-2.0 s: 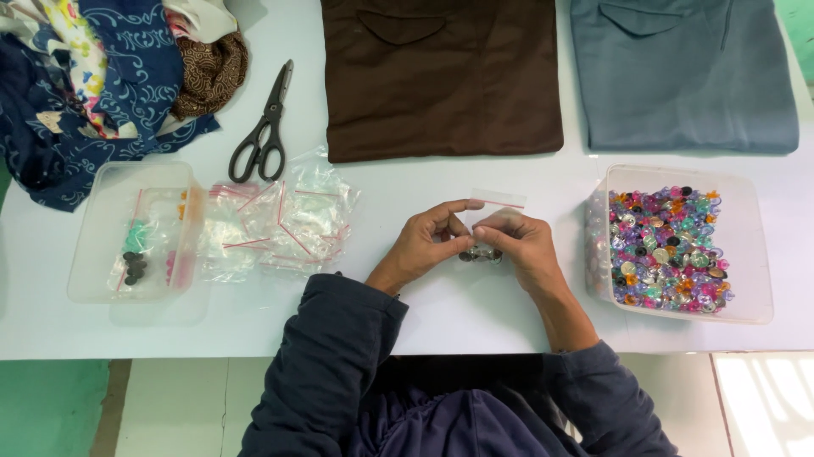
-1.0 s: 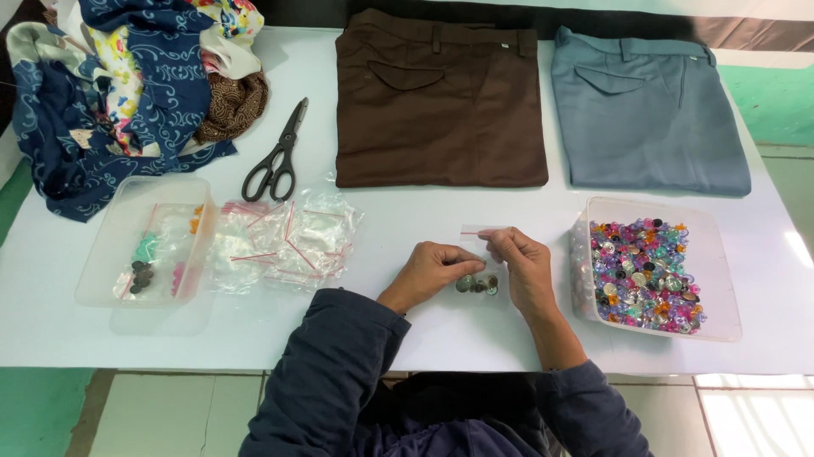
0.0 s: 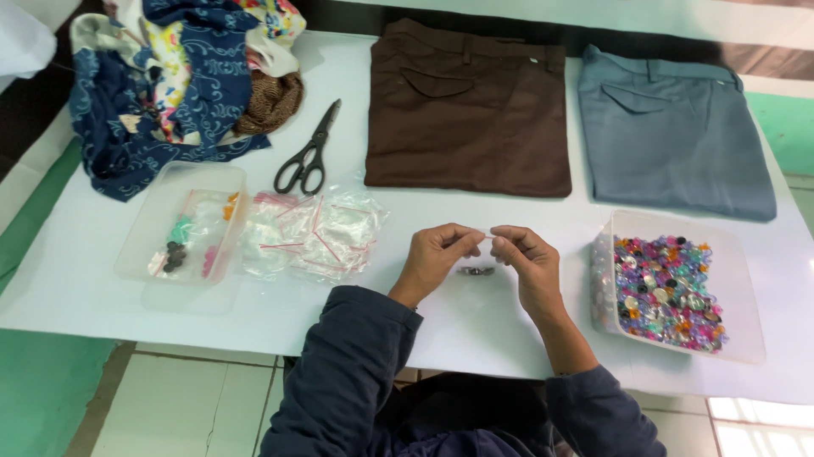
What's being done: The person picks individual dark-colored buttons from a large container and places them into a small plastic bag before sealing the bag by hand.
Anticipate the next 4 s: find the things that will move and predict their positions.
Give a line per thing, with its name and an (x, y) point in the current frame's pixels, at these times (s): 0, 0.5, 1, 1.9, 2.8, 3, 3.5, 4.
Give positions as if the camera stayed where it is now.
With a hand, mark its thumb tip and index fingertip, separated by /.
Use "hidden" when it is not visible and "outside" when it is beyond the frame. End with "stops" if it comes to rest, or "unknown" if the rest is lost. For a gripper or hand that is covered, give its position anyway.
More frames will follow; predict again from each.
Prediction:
small zip bag of dark buttons: (477, 258) (302, 257) (62, 241) (121, 231) (133, 222) (137, 226) (152, 242) hidden
left hand: (480, 237)/(484, 238) (338, 219)/(344, 217) (141, 230)/(145, 218) (122, 220)/(124, 217) (132, 225)/(118, 205) (168, 197)/(154, 180) (552, 260)/(558, 239) (634, 274)/(623, 238)
right hand: (498, 239)/(492, 233) (360, 212)/(360, 210) (133, 194)/(139, 189) (176, 210)/(142, 183) (193, 195)/(169, 181) (240, 165)/(225, 150) (583, 226)/(574, 199) (703, 284)/(693, 241)

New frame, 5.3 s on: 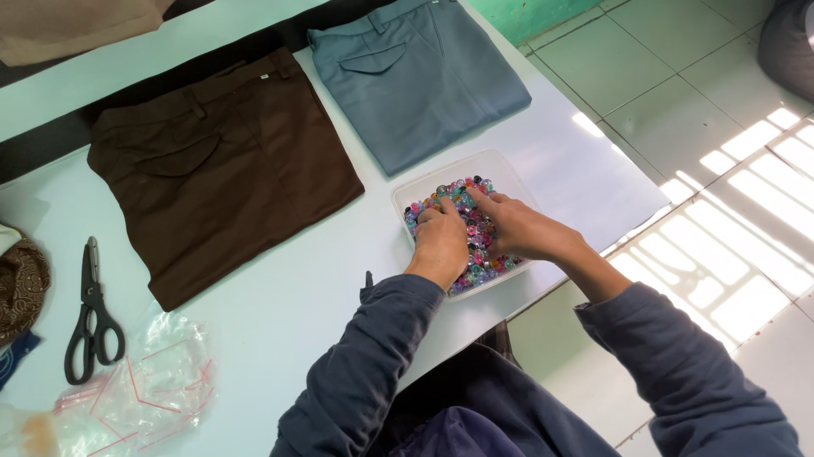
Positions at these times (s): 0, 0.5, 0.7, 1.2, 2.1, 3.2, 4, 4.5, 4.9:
translucent lavender button: hidden hidden hidden hidden hidden hidden (443, 244) (338, 293) (315, 305)
left hand: (454, 237)/(446, 198) (469, 243)/(467, 194) (455, 241)/(461, 192) (451, 258)/(448, 189) (465, 238)/(476, 194) (467, 247)/(468, 239) (443, 244)/(447, 248) (336, 286)/(340, 294) (308, 304)/(313, 306)
right hand: (494, 262)/(469, 190) (476, 236)/(462, 187) (482, 226)/(460, 186) (505, 216)/(472, 188) (483, 212)/(442, 182) (476, 246)/(472, 235) (445, 255)/(450, 244) (342, 297)/(343, 286) (324, 308)/(323, 299)

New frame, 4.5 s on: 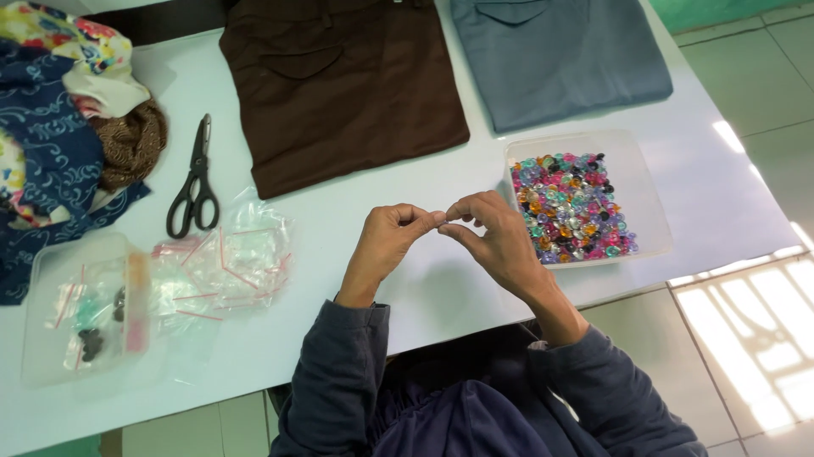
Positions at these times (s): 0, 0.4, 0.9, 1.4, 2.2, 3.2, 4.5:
translucent lavender button: (441, 222) (404, 231) stops
translucent lavender button: hidden hidden hidden hidden hidden (566, 207) (507, 220)
left hand: (445, 214)/(441, 225) (401, 228)/(402, 231) (401, 229)/(399, 229) (399, 223)/(402, 220) (554, 222)/(552, 210) (560, 217)/(558, 207) (498, 218)/(498, 221)
right hand: (443, 228)/(447, 218) (409, 237)/(411, 228) (412, 234)/(410, 226) (422, 238)/(418, 222) (566, 219)/(567, 209) (569, 208)/(567, 207) (508, 225)/(509, 211)

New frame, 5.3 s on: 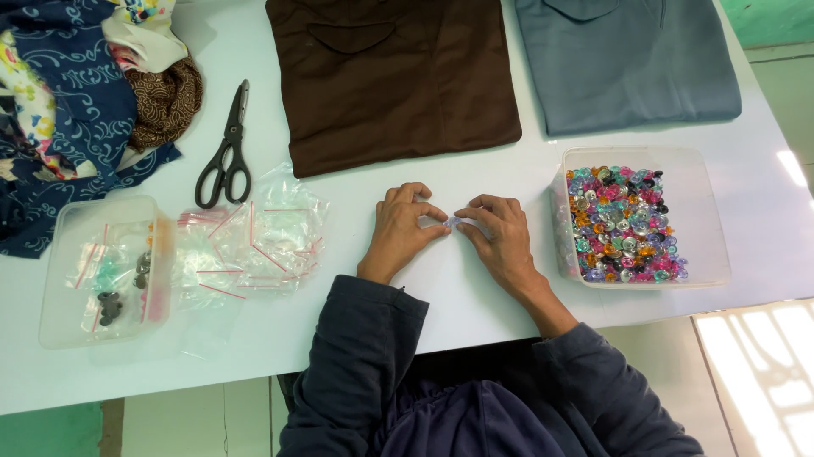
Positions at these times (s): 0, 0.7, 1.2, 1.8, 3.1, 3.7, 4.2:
translucent lavender button: hidden hidden hidden hidden (581, 222) (453, 218) (440, 215)
left hand: (446, 232)/(443, 221) (443, 223)/(442, 206) (586, 222)/(594, 213) (577, 226)/(574, 214) (576, 228)/(576, 221) (438, 223)/(442, 206) (438, 226)/(431, 217)
right hand: (463, 222)/(461, 213) (466, 233)/(461, 220) (615, 216)/(607, 207) (596, 226)/(590, 216) (583, 224)/(584, 217) (455, 216)/(461, 218) (446, 209)/(450, 211)

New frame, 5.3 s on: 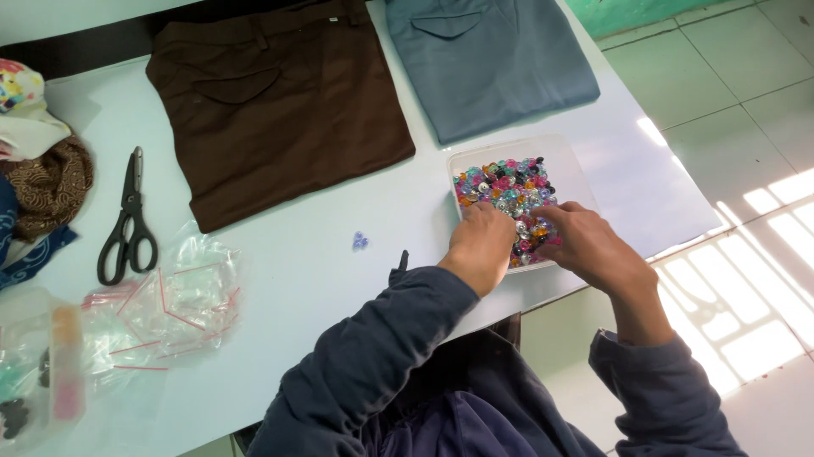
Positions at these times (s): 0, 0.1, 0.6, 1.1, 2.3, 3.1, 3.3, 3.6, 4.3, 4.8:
left hand: (489, 237)/(491, 231) (490, 230)/(489, 227) (506, 224)/(514, 194) (507, 219)/(532, 191) (518, 193)/(531, 189) (512, 204)/(533, 167) (512, 213)/(535, 162) (514, 219)/(533, 172) (346, 230)/(364, 199) (356, 251)/(351, 233)
right hand: (539, 255)/(534, 213) (534, 253)/(529, 210) (520, 232)/(518, 196) (535, 238)/(530, 192) (542, 215)/(535, 187) (529, 215)/(521, 195) (510, 215)/(499, 198) (506, 218)/(503, 206) (364, 233)/(365, 226) (370, 239)/(367, 230)

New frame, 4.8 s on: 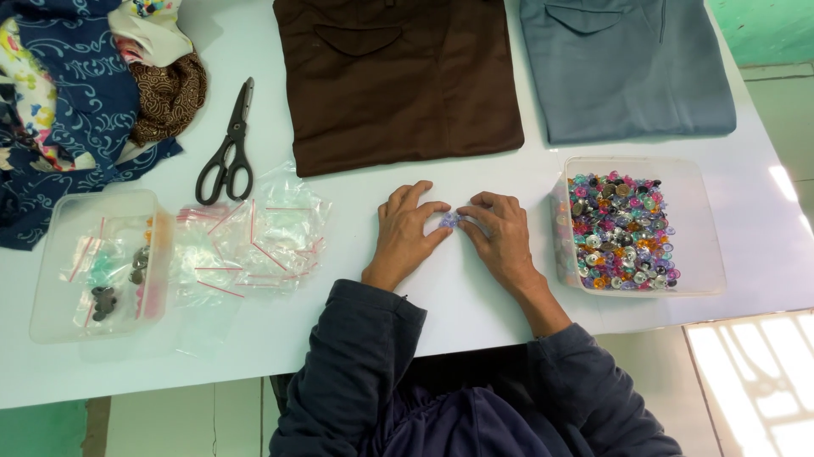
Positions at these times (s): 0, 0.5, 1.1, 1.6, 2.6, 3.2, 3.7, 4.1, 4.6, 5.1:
translucent lavender button: hidden hidden hidden hidden hidden (679, 234) (568, 224) (462, 228) stops
left hand: (448, 229)/(446, 210) (450, 230)/(447, 208) (450, 227)/(450, 207) (478, 205)/(486, 188) (658, 239)/(666, 227) (673, 240)/(675, 228) (575, 233)/(568, 218) (437, 235)/(442, 209) (431, 229)/(442, 204) (584, 236)/(594, 230)
right hand: (464, 221)/(463, 210) (465, 222)/(462, 208) (466, 217)/(458, 199) (506, 265)/(500, 243) (674, 235)/(673, 204) (680, 235)/(702, 192) (573, 226)/(588, 177) (466, 232)/(473, 193) (470, 229)/(476, 196) (605, 239)/(599, 229)

